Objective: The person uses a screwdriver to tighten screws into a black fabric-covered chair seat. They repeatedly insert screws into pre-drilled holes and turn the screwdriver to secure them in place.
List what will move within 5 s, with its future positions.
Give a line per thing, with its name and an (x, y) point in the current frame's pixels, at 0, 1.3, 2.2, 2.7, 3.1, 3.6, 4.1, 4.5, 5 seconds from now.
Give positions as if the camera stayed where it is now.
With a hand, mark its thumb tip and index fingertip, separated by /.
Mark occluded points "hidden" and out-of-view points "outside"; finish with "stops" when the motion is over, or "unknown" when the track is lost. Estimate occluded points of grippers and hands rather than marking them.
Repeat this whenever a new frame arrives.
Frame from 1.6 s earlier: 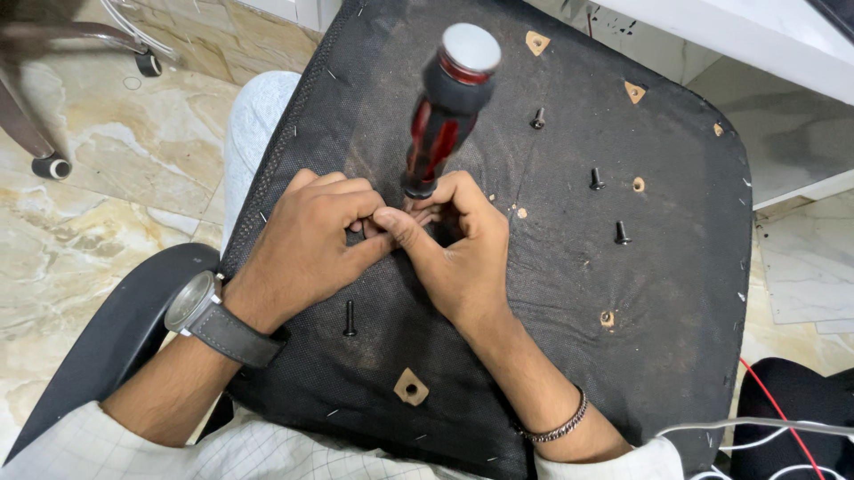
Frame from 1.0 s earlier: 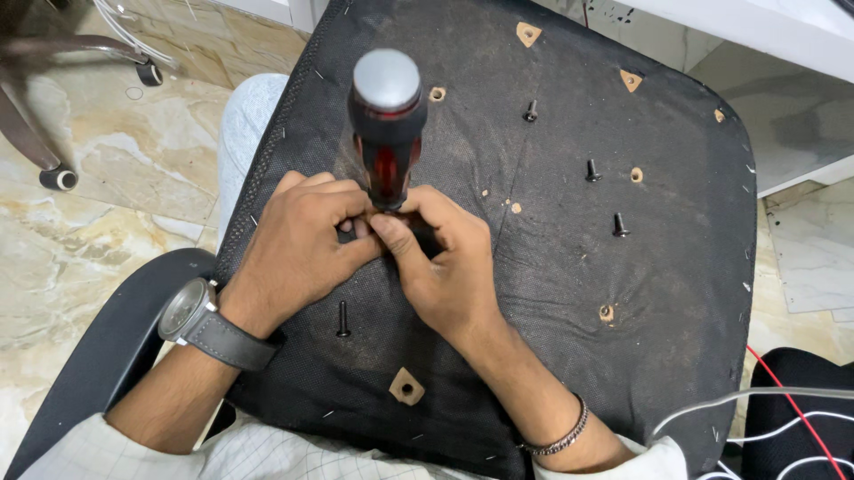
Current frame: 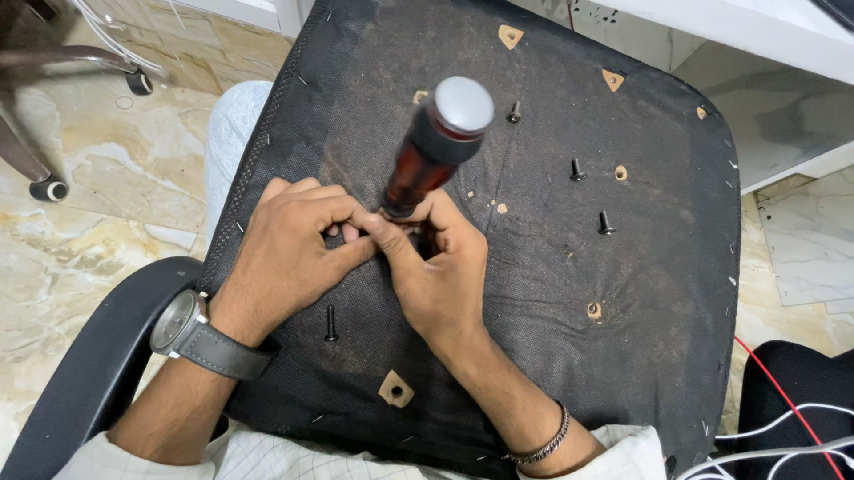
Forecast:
red and black screwdriver: (422, 165) (379, 139) (452, 149) (384, 141) (399, 161) (436, 164) (425, 121) (439, 143) (437, 163)
right hand: (375, 218)/(388, 220) (368, 222)/(376, 209) (386, 211)/(395, 207) (373, 219)/(387, 198) (378, 217)/(374, 212) (381, 218)/(380, 204) (396, 208)/(380, 194) (377, 215)/(385, 212) (370, 222)/(378, 209)

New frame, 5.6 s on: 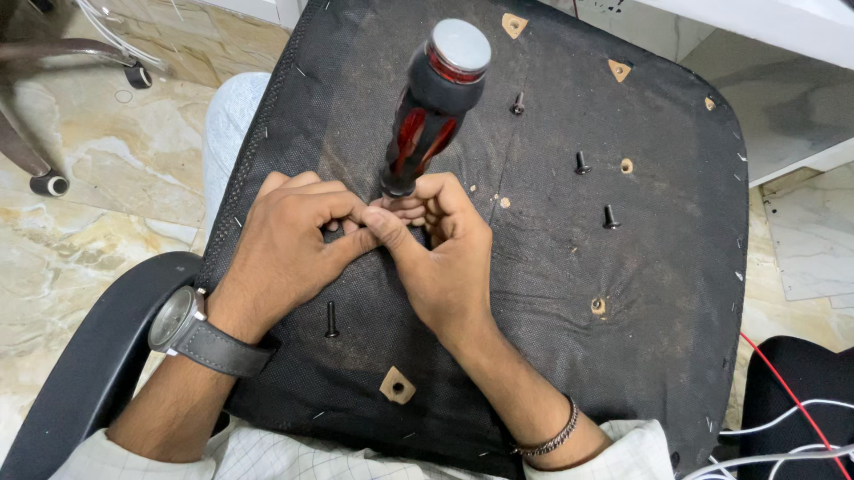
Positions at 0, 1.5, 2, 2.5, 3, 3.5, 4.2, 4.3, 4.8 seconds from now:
red and black screwdriver: (422, 131) (379, 163) (398, 171) (396, 144) (388, 135) (314, 143) (388, 139) (381, 146) (395, 146)
right hand: (374, 213)/(387, 202) (366, 220)/(364, 217) (360, 220)/(373, 214) (367, 217)/(372, 203) (369, 217)/(366, 206) (358, 221)/(367, 214) (359, 218)/(381, 213) (359, 221)/(382, 213) (368, 220)/(370, 209)

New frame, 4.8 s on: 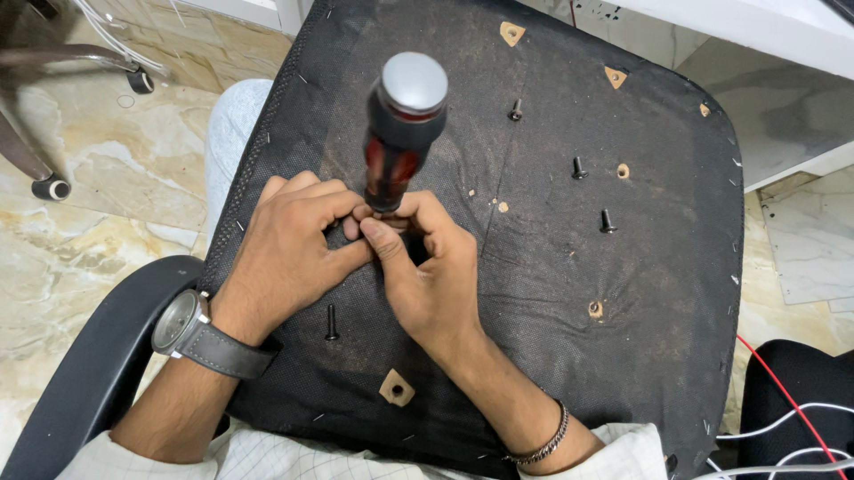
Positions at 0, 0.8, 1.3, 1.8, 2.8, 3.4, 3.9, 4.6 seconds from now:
red and black screwdriver: (396, 152) (378, 134) (391, 128) (437, 136) (369, 166) (362, 163) (426, 134) (442, 148)

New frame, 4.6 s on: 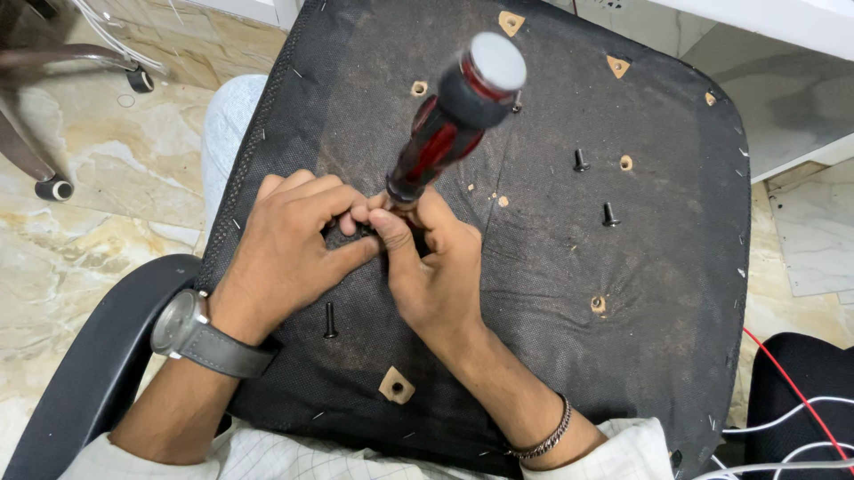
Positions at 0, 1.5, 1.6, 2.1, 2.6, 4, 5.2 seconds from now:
red and black screwdriver: (438, 141) (364, 115) (398, 125) (426, 135) (366, 146) (548, 91) (693, 330)
black screw: hidden hidden hidden hidden hidden (399, 146) (411, 121)
left hand: (376, 245)/(365, 220) (368, 243)/(354, 221) (370, 245)/(356, 225) (368, 256)/(366, 233) (371, 242)/(351, 228) (410, 160)/(405, 140) (547, 441)/(528, 400)
right hand: (376, 210)/(374, 209) (360, 217)/(371, 213) (363, 217)/(377, 218) (368, 214)/(374, 218) (358, 217)/(368, 216) (456, 174)/(456, 167) (592, 377)/(597, 364)

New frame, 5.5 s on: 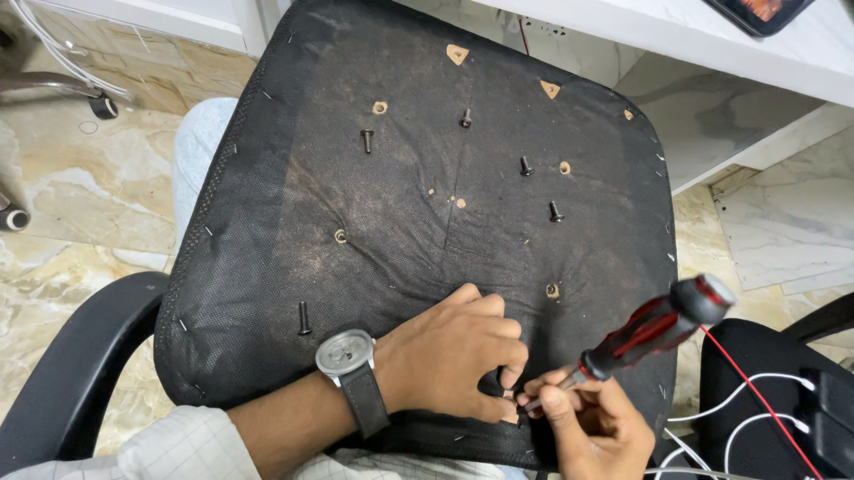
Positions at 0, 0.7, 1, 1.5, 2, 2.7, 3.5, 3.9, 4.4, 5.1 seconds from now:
red and black screwdriver: (636, 339) (649, 371) (634, 384) (641, 399) (628, 391) (622, 395) (635, 371) (638, 368) (616, 381) (627, 424)
left hand: (511, 425)/(490, 384) (514, 424)/(504, 396) (512, 417)/(499, 398) (513, 427)/(503, 401) (510, 420)/(497, 400) (512, 424)/(497, 406) (513, 422)/(502, 404) (519, 430)/(504, 406) stops
right hand: (549, 386)/(552, 375) (535, 391)/(548, 383) (523, 401)/(539, 393) (528, 409)/(536, 405) (515, 407)/(534, 401) (519, 408)/(533, 399) (529, 402)/(548, 390) (543, 396)/(544, 387) (530, 403)/(543, 391) (531, 411)/(531, 406)

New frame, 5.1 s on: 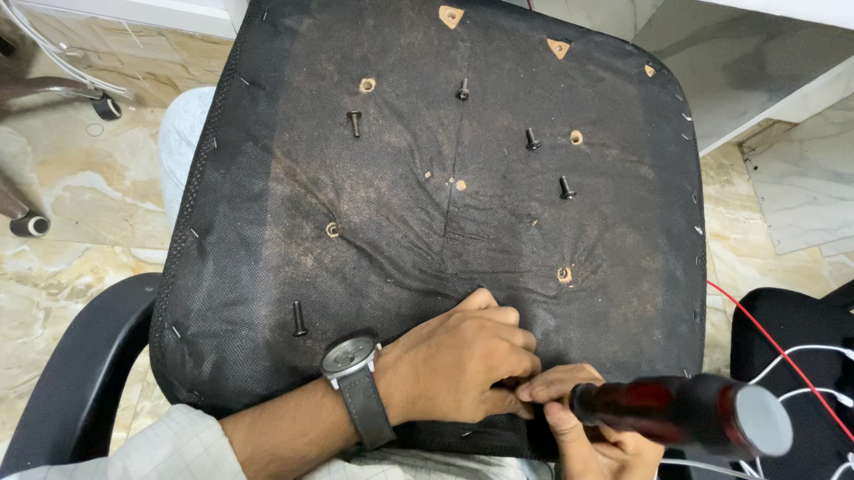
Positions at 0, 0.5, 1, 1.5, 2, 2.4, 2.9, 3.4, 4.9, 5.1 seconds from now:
red and black screwdriver: (651, 409) (657, 367) (659, 354) (634, 366) (667, 359) (675, 343) (639, 377) (659, 368) (480, 221) (471, 218)
left hand: (529, 421)/(522, 391) (537, 422)/(521, 391) (537, 417)/(524, 385) (536, 414)/(527, 385) (532, 421)/(521, 394) (531, 428)/(518, 397) (528, 415)/(522, 395) (534, 424)/(524, 396) (533, 399)/(513, 388) (530, 412)/(515, 395)
right hand: (545, 397)/(545, 392) (558, 384)/(553, 379) (560, 385)/(583, 371) (539, 394)/(551, 380) (553, 397)/(553, 383) (558, 390)/(560, 383) (531, 397)/(551, 391) (547, 397)/(564, 381) (515, 273)/(528, 275) (501, 266)/(520, 266)

